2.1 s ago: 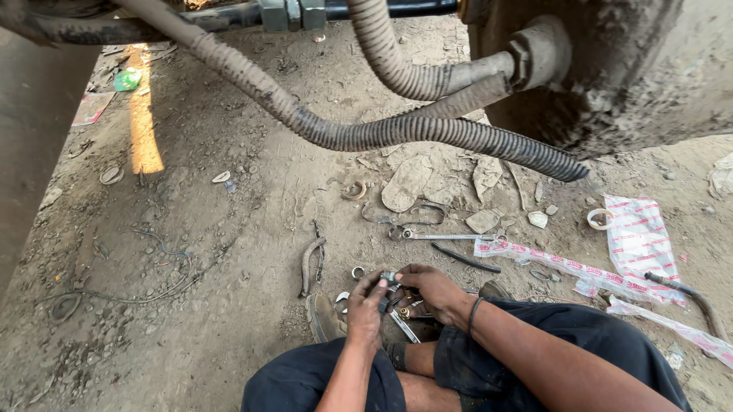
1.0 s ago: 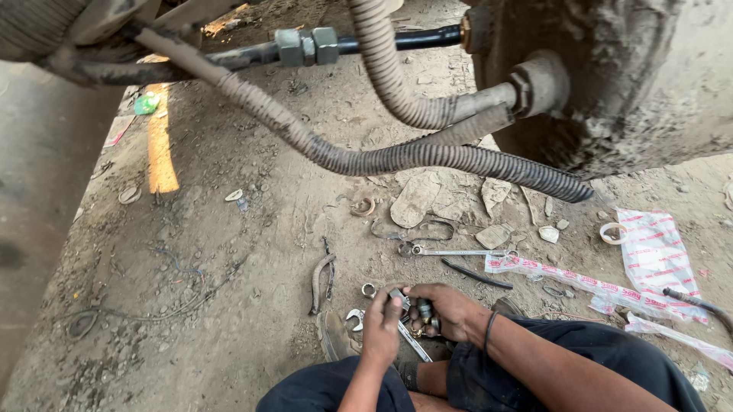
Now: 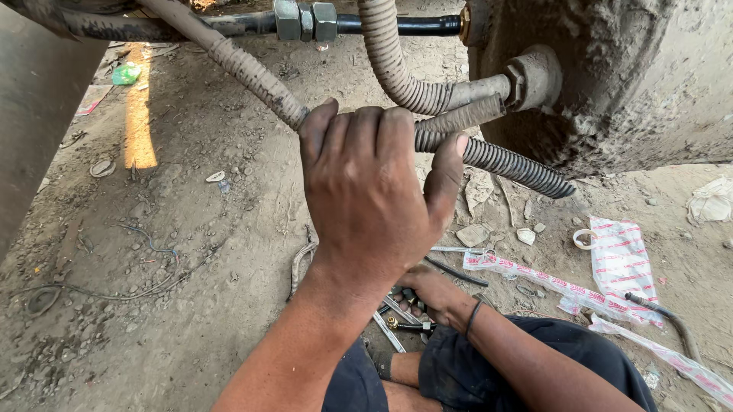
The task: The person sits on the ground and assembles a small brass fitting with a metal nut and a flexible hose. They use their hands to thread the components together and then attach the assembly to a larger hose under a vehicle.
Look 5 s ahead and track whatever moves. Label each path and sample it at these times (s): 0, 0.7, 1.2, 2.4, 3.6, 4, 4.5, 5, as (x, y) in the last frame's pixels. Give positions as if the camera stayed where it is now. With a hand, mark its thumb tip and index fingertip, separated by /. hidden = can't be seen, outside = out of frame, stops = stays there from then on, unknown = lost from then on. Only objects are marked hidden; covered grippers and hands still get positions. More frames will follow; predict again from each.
dusty hose with corrugated sleeve: (300, 118) (267, 145) (277, 147) (301, 147) stops
grey steel hex nut: hidden (418, 255) (427, 224) (418, 167) (399, 172) (392, 181) (395, 180) (389, 180)
threaded steel union fitting: hidden (432, 276) (442, 248) (438, 176) (417, 178) (417, 185) stops
left hand: (462, 137)/(411, 131) (365, 190)/(358, 163) (349, 178)/(355, 172) (365, 171)/(366, 170) (364, 174)/(366, 171) (362, 176)/(360, 177) (363, 173)/(367, 168) (359, 173)/(361, 167)
right hand: (391, 280)/(389, 286) (414, 245)/(414, 256) (440, 217)/(423, 222) (415, 171)/(409, 166) (383, 180)/(398, 174) (395, 162)/(401, 195) (383, 197)/(401, 163) (381, 194)/(390, 176)

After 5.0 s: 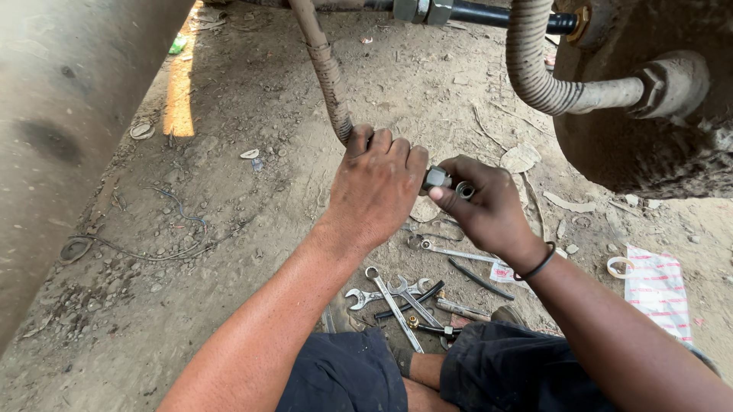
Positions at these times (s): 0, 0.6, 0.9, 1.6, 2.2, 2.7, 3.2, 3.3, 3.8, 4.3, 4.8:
dusty hose with corrugated sleeve: (345, 132) (350, 132) (340, 133) (326, 137) (321, 138) (318, 140) (322, 140) (322, 140) (319, 141) (322, 141) (326, 139)
grey steel hex nut: (436, 179) (439, 171) (432, 170) (419, 175) (415, 177) (413, 179) (418, 180) stops
threaded steel union fitting: (465, 191) (464, 213) (454, 240) (462, 230) (456, 240) (466, 261) (455, 254) (453, 252) (455, 252) (460, 239) (467, 214)
small steel ferrule ring: hidden hidden (464, 257) (472, 256) (467, 256) hidden hidden hidden hidden hidden (444, 185)
left hand: (406, 168)/(408, 162) (420, 163)/(416, 150) (411, 160)/(411, 145) (400, 177)/(403, 157) (399, 181)/(399, 161) (396, 183)/(398, 161) (404, 180)/(401, 159) (401, 182)/(402, 160) (398, 185)/(399, 162) (402, 185)/(401, 164) (407, 177)/(404, 161)
right hand: (427, 192)/(438, 175) (469, 163)/(443, 202) (459, 238)/(442, 226) (468, 218)/(456, 232) (458, 242)/(445, 228) (462, 246)/(461, 251) (456, 251)/(448, 240) (454, 244)/(445, 238) (449, 223)/(447, 242) (453, 214)/(445, 218) (458, 187)/(440, 181)

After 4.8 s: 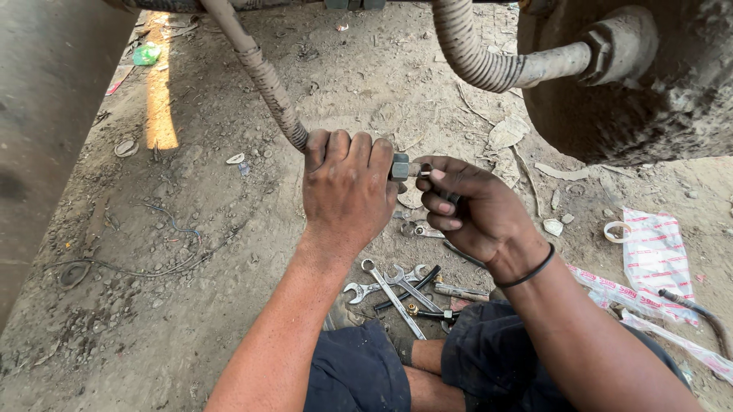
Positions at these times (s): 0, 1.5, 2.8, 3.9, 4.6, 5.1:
threaded steel union fitting: (451, 197) (448, 186) (451, 214) (447, 216) (457, 213) (453, 185)
small brass tube insert: hidden hidden hidden (435, 212) (433, 188) (423, 176)
small steel ferrule ring: (425, 171) (420, 169) (417, 171) (412, 174) stops
left hand: (387, 166)/(382, 150) (378, 159)/(383, 159) (375, 164)/(385, 153) (376, 165)/(378, 159) (375, 167)/(378, 161) (369, 166)/(375, 160)
right hand: (439, 170)/(421, 167) (414, 182)/(424, 164) (453, 211)/(444, 201) (441, 206)/(437, 201) (443, 190)/(433, 185) (422, 183)/(416, 171)

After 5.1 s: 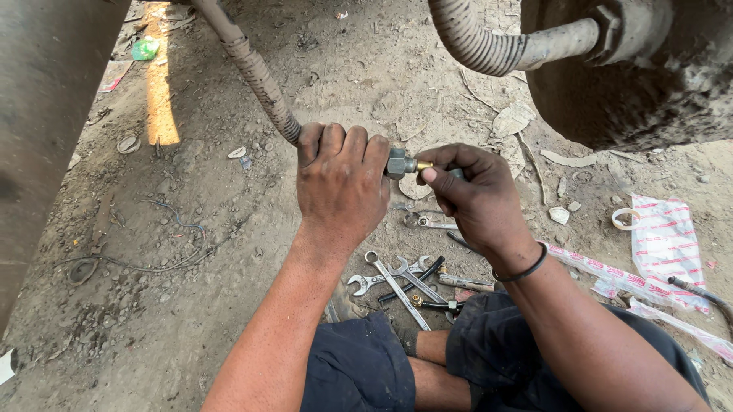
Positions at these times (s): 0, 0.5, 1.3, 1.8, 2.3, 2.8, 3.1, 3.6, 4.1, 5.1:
dusty hose with corrugated sleeve: (292, 132) (295, 132) (294, 133) (296, 131) (297, 131) (296, 131) (298, 128) (299, 129) (303, 129) (273, 136)
grey steel hex nut: (396, 162) (400, 165) (400, 164) (402, 165) (402, 164) (402, 165) (406, 160) (406, 160) (407, 155) (382, 170)
threaded steel union fitting: (456, 175) (450, 172) (445, 185) (445, 182) (438, 168) (433, 168) (436, 164) (435, 162) (445, 159) (439, 193)
small brass tube insert: (425, 166) (421, 165) (420, 167) (424, 167) (421, 165) hidden hidden hidden (427, 157) (404, 173)
small steel ferrule ring: (410, 165) (414, 166) (413, 167) (417, 166) (415, 165) (415, 166) (416, 164) (418, 160) (420, 156) (397, 171)
left hand: (370, 157)/(376, 151) (376, 163)/(381, 153) (373, 162)/(382, 149) (379, 161)/(383, 152) (376, 160)/(384, 151) (375, 164)/(383, 151) (396, 177)/(389, 139) (393, 171)/(381, 151) (395, 164)/(384, 150) (373, 183)/(373, 151)
right hand: (424, 173)/(418, 161) (417, 178)/(418, 161) (457, 182)/(440, 171) (458, 185)/(435, 169) (439, 184)/(435, 157) (431, 188)/(431, 156) (435, 183)/(435, 151) (433, 181)/(431, 148) (444, 176)/(443, 146) (400, 185)/(408, 183)

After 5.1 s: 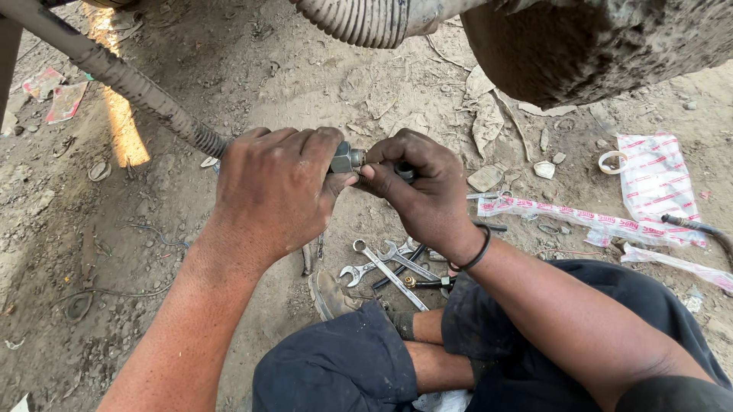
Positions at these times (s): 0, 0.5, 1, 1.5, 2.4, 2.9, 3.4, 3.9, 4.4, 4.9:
dusty hose with corrugated sleeve: (214, 144) (220, 142) (223, 143) (224, 144) (243, 139) (246, 138) (249, 139) (251, 138) (245, 140) (245, 143)
grey steel hex nut: (341, 159) (348, 156) (349, 156) (352, 156) (363, 148) (367, 149) (373, 151) (376, 147) (372, 149) (370, 150)
threaded steel union fitting: (404, 174) (427, 163) (420, 164) (412, 165) (403, 138) (398, 145) (400, 147) (405, 144) (398, 145) (397, 144)
small brass tube insert: (364, 159) (383, 157) (387, 151) (374, 158) (384, 146) hidden hidden hidden hidden hidden
small steel ferrule ring: (357, 158) (364, 156) (364, 155) (367, 157) (377, 148) (378, 148) hidden hidden hidden hidden
left hand: (335, 175)/(328, 140) (346, 173)/(332, 147) (355, 178)/(335, 140) (353, 178)/(338, 141) (352, 161)/(347, 128) (364, 169)/(349, 140) (376, 176)/(358, 132) (366, 159)/(364, 128) (363, 169)/(355, 140) (378, 171)/(356, 115)
right hand: (363, 173)/(370, 169) (393, 163)/(402, 161) (404, 146)/(393, 146) (374, 165)/(384, 160) (408, 149)/(399, 124) (400, 165)/(397, 132) (398, 164)/(397, 132) (402, 163)/(399, 131) (391, 164)/(391, 136) (391, 160)/(392, 128)

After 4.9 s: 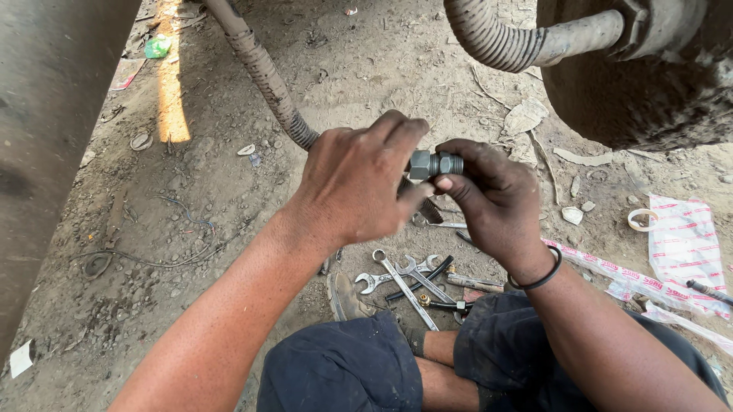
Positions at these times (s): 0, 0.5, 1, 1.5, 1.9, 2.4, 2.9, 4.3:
dusty hose with corrugated sleeve: (306, 137) (309, 138) (312, 135) (316, 134) (314, 134) (315, 132) (314, 133) (320, 131)
grey steel hex nut: (419, 165) (424, 162) (425, 159) (430, 154) (430, 154) (431, 153) (428, 157) (437, 149)
threaded steel union fitting: (446, 164) (449, 161) (450, 158) (454, 151) (455, 150) (456, 151) (452, 155) (459, 148)
left hand: (422, 185)/(413, 130) (418, 186)/(409, 144) (422, 180)/(411, 144) (432, 173)/(421, 131) (428, 159)/(420, 124) (429, 171)/(421, 117) (417, 176)/(414, 146) (416, 142)/(420, 112)
right hand: (437, 177)/(443, 148) (438, 177)/(443, 146) (440, 173)/(446, 144) (442, 166)/(448, 137) (442, 164)/(449, 136) (443, 166)/(452, 137) (437, 172)/(447, 143) (447, 159)/(453, 133)

